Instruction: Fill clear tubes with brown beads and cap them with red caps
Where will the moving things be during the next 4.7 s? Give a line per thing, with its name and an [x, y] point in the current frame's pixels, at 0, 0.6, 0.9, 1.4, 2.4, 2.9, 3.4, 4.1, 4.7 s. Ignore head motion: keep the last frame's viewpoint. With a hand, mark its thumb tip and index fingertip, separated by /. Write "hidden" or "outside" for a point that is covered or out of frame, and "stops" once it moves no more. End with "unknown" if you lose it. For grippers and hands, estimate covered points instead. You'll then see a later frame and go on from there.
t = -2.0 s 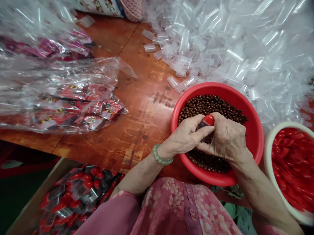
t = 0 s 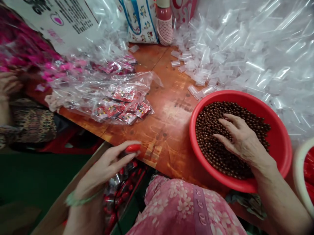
clear plastic tube: [194, 91] [185, 94] [181, 95] [173, 98] [214, 125] [224, 121] [230, 119] [229, 117] [227, 116]
left hand: [138, 157]/[144, 146] [205, 95]/[200, 88] [196, 102]/[192, 99] [183, 99]/[177, 100] [211, 110]/[213, 101] [217, 114]/[217, 104] [230, 126]/[227, 114] [233, 125]/[229, 118] [229, 127]/[226, 117]
right hand: [216, 135]/[217, 120] [216, 134]/[215, 127] [216, 135]/[216, 128] [218, 133]/[216, 124] [217, 130]/[212, 129] [220, 131]/[211, 119] [224, 131]/[218, 108] [228, 127]/[226, 115] [222, 143]/[220, 145]

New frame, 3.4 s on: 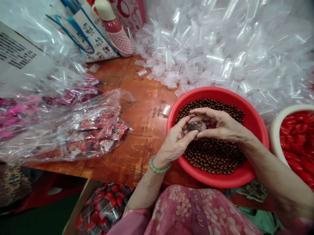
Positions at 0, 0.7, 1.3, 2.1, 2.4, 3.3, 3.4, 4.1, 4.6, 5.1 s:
clear plastic tube: [196, 125] [194, 124] [194, 122] [195, 127] [195, 128] [196, 128] [195, 128] [193, 129] [190, 130] [187, 128]
red cap: hidden hidden hidden hidden hidden hidden hidden [212, 120] [202, 122] [198, 127]
left hand: [200, 130]/[198, 116] [202, 130]/[200, 120] [200, 132]/[197, 120] [202, 132]/[200, 125] [202, 132]/[201, 127] [203, 140]/[200, 123] [202, 140]/[199, 122] [203, 135]/[197, 128] [205, 136]/[196, 127] [203, 133]/[194, 126]
right hand: [196, 137]/[186, 115] [198, 134]/[195, 120] [206, 141]/[206, 143] [201, 121]/[202, 124] [203, 134]/[196, 126] [279, 148]/[292, 148] unknown

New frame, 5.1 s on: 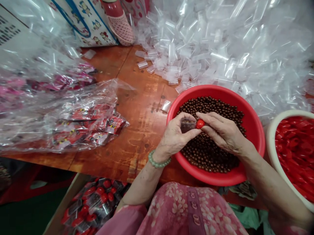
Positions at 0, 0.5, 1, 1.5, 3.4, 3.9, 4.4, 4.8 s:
clear plastic tube: [189, 124] [194, 128] [192, 128] [192, 129] [191, 133] [156, 162] hidden hidden
red cap: [200, 123] [210, 118] [199, 120] [196, 122] [193, 123] [158, 155] hidden hidden
left hand: [205, 130]/[196, 123] [206, 135]/[204, 127] [204, 132]/[203, 130] [204, 133]/[205, 129] [193, 112]/[194, 121] [153, 149]/[169, 162] unknown
right hand: [203, 129]/[193, 115] [207, 121]/[207, 112] [200, 124]/[199, 118] [198, 125]/[197, 119] [189, 136]/[188, 117] [191, 142]/[189, 123] [198, 134]/[198, 129] [202, 130]/[203, 127]

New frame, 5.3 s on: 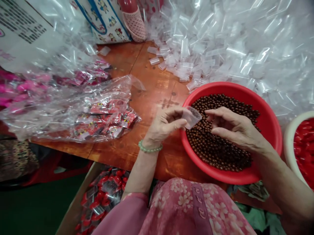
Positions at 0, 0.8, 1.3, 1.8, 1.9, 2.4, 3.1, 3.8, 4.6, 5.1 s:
clear plastic tube: [191, 117] [203, 133] [216, 131] [220, 134] [221, 135] [224, 132] [210, 128] [217, 123] stops
left hand: [189, 121]/[189, 117] [203, 120]/[208, 114] [204, 120]/[210, 117] [206, 121]/[212, 120] [206, 121]/[212, 120] [208, 122]/[213, 121] [202, 118]/[206, 109] [220, 130]/[218, 118] [219, 125]/[217, 120] [214, 117]/[216, 118]
right hand: [209, 131]/[202, 115] [210, 121]/[206, 123] [223, 131]/[207, 129] [226, 133]/[217, 132] [227, 136]/[217, 133] [225, 135]/[225, 132] [207, 139]/[203, 129] [218, 134]/[212, 114] [286, 124]/[286, 119] unknown

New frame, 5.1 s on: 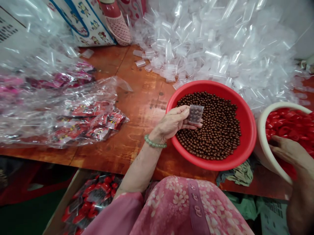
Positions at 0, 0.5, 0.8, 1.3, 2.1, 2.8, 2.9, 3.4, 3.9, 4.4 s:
red cap: hidden [308, 117] [209, 120] [206, 110] [206, 109] [201, 104] [200, 104] [195, 107] stops
left hand: [193, 109]/[198, 111] [202, 117]/[198, 113] [204, 118]/[202, 115] [200, 113]/[198, 111] [196, 118]/[198, 114] [196, 117]/[196, 116] [195, 118]/[195, 118] [195, 117]/[191, 121] [201, 115]/[192, 120] [197, 117]/[194, 121]

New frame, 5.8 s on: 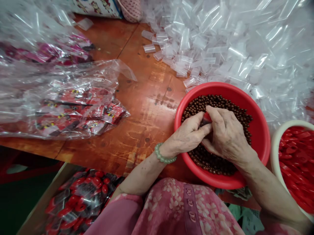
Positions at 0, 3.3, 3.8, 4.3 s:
clear plastic tube: hidden [168, 91] [160, 98] [162, 105]
right hand: [202, 130]/[203, 105] [182, 80]/[195, 81] [178, 98]/[175, 88] [163, 118]/[160, 109]

